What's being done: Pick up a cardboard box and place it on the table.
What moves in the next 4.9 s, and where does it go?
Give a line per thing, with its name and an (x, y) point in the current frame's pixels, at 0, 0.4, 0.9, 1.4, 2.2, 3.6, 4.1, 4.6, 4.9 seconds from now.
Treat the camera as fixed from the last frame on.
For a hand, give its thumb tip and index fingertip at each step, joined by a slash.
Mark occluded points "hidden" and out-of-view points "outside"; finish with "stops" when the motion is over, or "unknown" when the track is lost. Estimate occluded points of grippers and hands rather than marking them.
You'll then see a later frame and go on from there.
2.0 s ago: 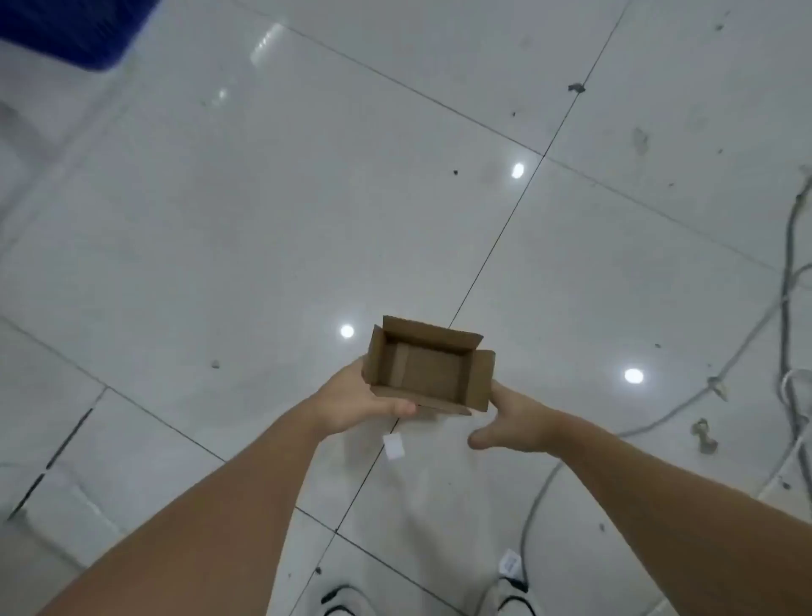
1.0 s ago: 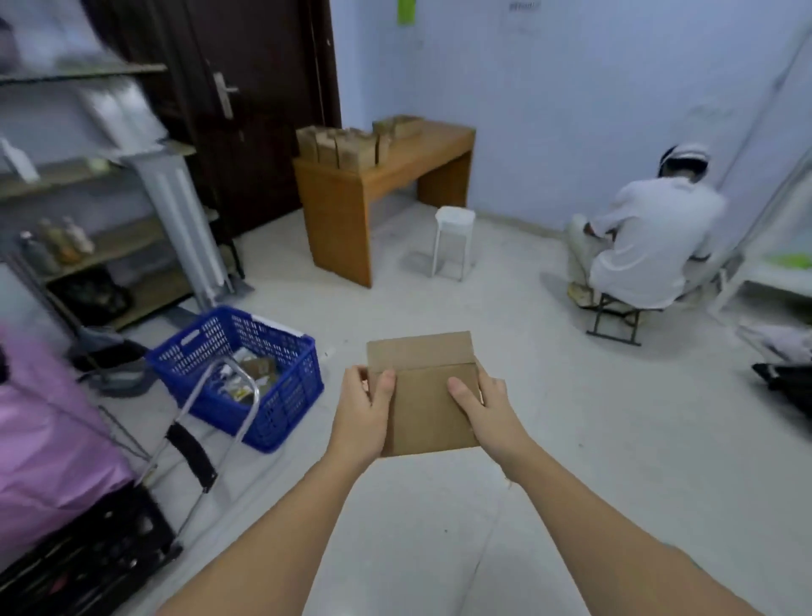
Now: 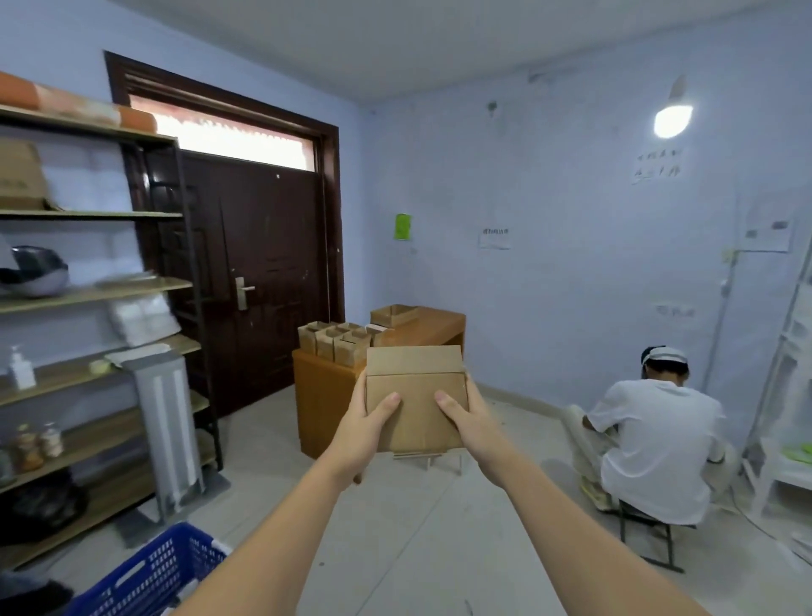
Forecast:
small brown cardboard box: (416, 400) (419, 344) (452, 314) (455, 297) (433, 284) (369, 285) (375, 310) (392, 318) (391, 324)
left hand: (400, 390)/(383, 362) (408, 337)/(393, 324) (444, 309)/(436, 302) (449, 293)/(441, 289) (429, 281)/(421, 280) (367, 282)/(359, 282) (373, 309)/(366, 307) (392, 316)/(382, 315) (391, 325)/(382, 319)
right hand: (436, 389)/(452, 361) (430, 335)/(438, 321) (460, 309)/(465, 301) (462, 292)/(464, 287) (438, 278)/(438, 275) (373, 281)/(370, 279) (378, 308)/(375, 304) (396, 316)/(392, 311) (395, 325)/(392, 316)

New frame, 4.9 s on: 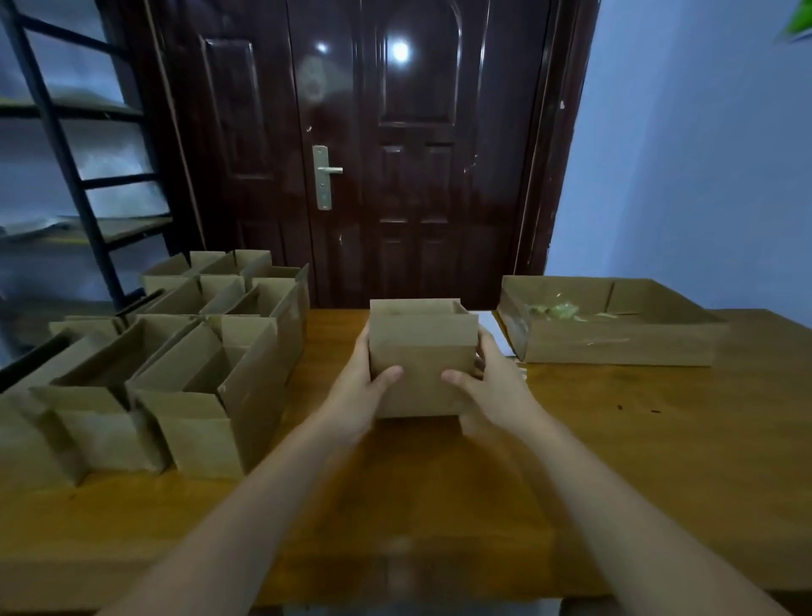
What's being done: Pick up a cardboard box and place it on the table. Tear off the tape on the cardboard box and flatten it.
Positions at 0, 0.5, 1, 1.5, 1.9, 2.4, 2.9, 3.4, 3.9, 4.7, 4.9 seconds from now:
small brown cardboard box: (422, 359) (426, 369) (426, 373) (423, 373) (424, 373) (426, 373) (427, 382) (423, 359) (424, 358) (439, 322) (435, 372)
left hand: (405, 364)/(379, 317) (407, 415)/(372, 338) (408, 371)/(375, 309) (384, 376)/(365, 336) (362, 351)/(367, 344) (404, 335)/(402, 322) (418, 389)/(397, 329) (391, 350)/(348, 317) (406, 411)/(382, 358) (420, 351)/(375, 273) (418, 361)/(384, 303)
right hand: (444, 372)/(462, 321) (440, 414)/(468, 360) (445, 400)/(483, 325) (462, 376)/(471, 345) (499, 358)/(486, 336) (451, 345)/(452, 308) (442, 381)/(452, 329) (453, 365)/(489, 313) (445, 413)/(463, 344) (451, 336)/(496, 274) (459, 345)/(473, 311)

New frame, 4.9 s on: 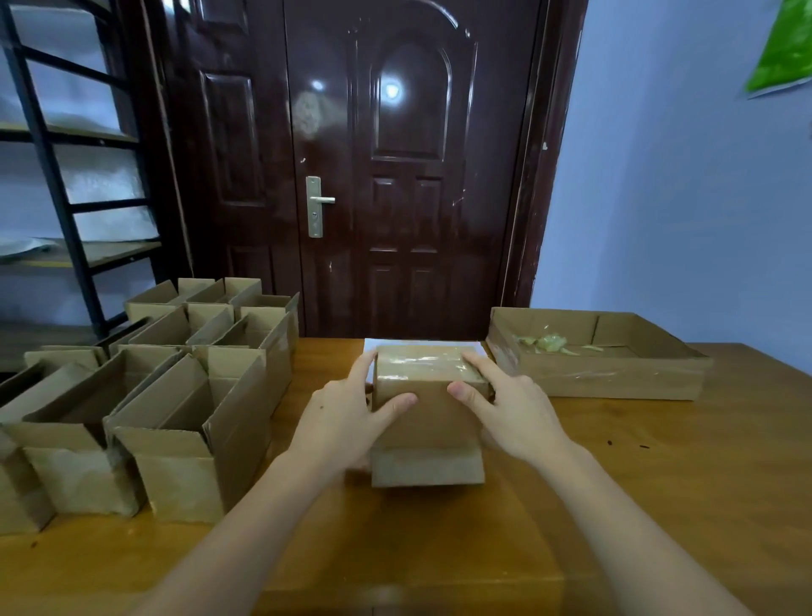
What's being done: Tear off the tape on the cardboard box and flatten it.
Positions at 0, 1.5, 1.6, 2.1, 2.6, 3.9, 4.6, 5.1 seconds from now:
small brown cardboard box: (428, 409) (429, 435) (430, 435) (431, 435) (428, 432) (427, 431) (431, 430) (420, 422)
left hand: (411, 398)/(376, 337) (405, 423)/(400, 397) (407, 424)/(401, 397) (411, 427)/(403, 396) (399, 438)/(396, 430) (399, 420)/(401, 421) (424, 429)/(408, 395) (422, 409)/(419, 411)
right hand: (452, 382)/(464, 346) (419, 441)/(413, 402) (421, 440)/(413, 402) (422, 438)/(415, 401) (419, 434)/(417, 398) (419, 432)/(416, 395) (428, 437)/(423, 400) (402, 457)/(403, 393)

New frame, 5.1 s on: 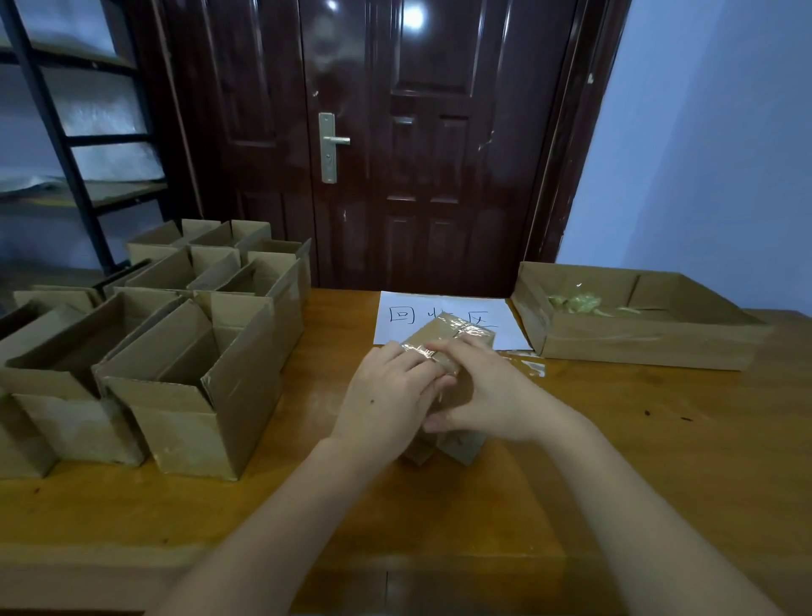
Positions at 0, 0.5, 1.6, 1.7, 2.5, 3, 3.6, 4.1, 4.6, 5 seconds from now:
left hand: (447, 370)/(442, 372) (444, 423)/(440, 376) (450, 385)/(445, 384) (448, 380)/(440, 382) (445, 386)/(437, 374) (441, 374)/(434, 368) (456, 430)/(459, 378) (467, 416)/(470, 378) (473, 401)/(472, 375) (474, 404)/(471, 382)
right hand: (422, 420)/(424, 350) (444, 407)/(439, 369) (455, 417)/(444, 366) (453, 415)/(442, 365) (470, 393)/(474, 394) (473, 387)/(478, 391) (493, 400)/(480, 387) (473, 437)/(478, 384) (482, 424)/(481, 379) (488, 421)/(483, 379)

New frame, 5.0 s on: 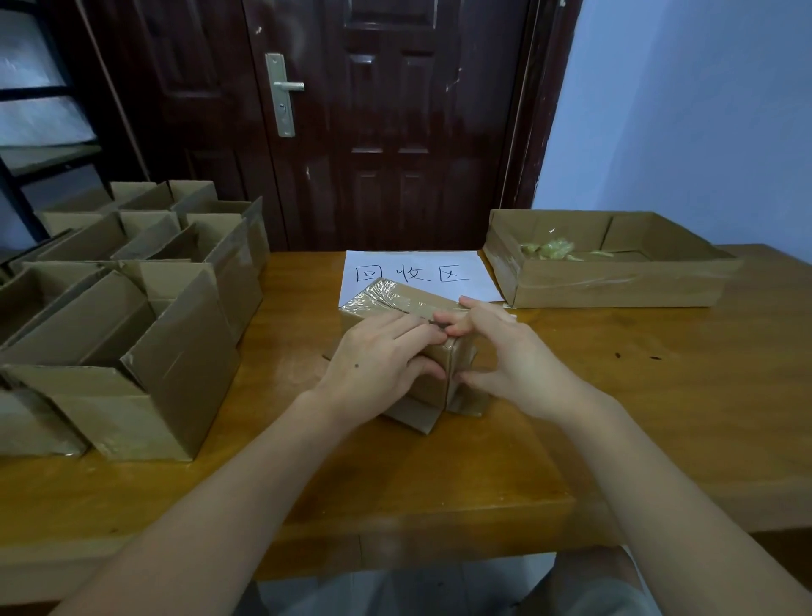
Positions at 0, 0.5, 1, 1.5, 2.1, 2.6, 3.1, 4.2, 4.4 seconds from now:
small brown cardboard box: (414, 352) (412, 350) (412, 350) (412, 352) (412, 354) (415, 354) (416, 355) (434, 348) (430, 348)
left hand: (439, 361)/(436, 339) (455, 384)/(437, 337) (441, 360)/(439, 334) (437, 339)/(441, 331) (444, 336)/(440, 334) (418, 336)/(431, 329) (437, 333)/(433, 317) (424, 358)/(423, 331) (423, 343)/(422, 338)
right hand: (456, 377)/(449, 334) (461, 378)/(450, 332) (458, 374)/(448, 330) (458, 373)/(449, 334) (457, 373)/(451, 336) (456, 374)/(452, 336) (450, 339)/(435, 334) (457, 336)/(454, 336) (455, 331)/(453, 334)

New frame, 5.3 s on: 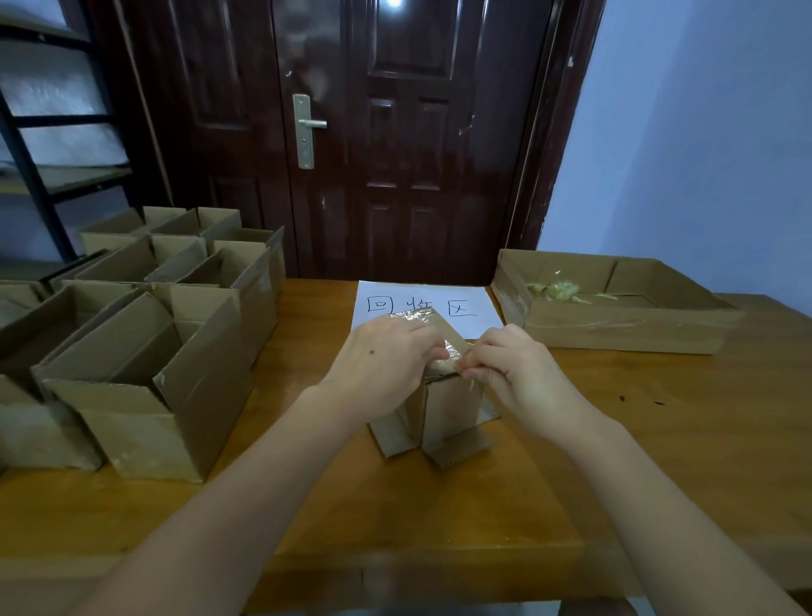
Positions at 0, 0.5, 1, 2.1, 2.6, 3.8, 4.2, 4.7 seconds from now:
left hand: (446, 342)/(425, 357) (436, 368)/(441, 363) (445, 342)/(434, 352) (445, 370)/(430, 353) (440, 372)/(427, 352) (442, 378)/(418, 337) (429, 366)/(442, 350) (393, 370)/(384, 327)
right hand: (467, 371)/(461, 372) (469, 366)/(462, 367) (475, 390)/(459, 359) (447, 364)/(436, 357) (448, 341)/(447, 351) (445, 332)/(437, 338) (450, 402)/(428, 359) (408, 379)/(409, 366)

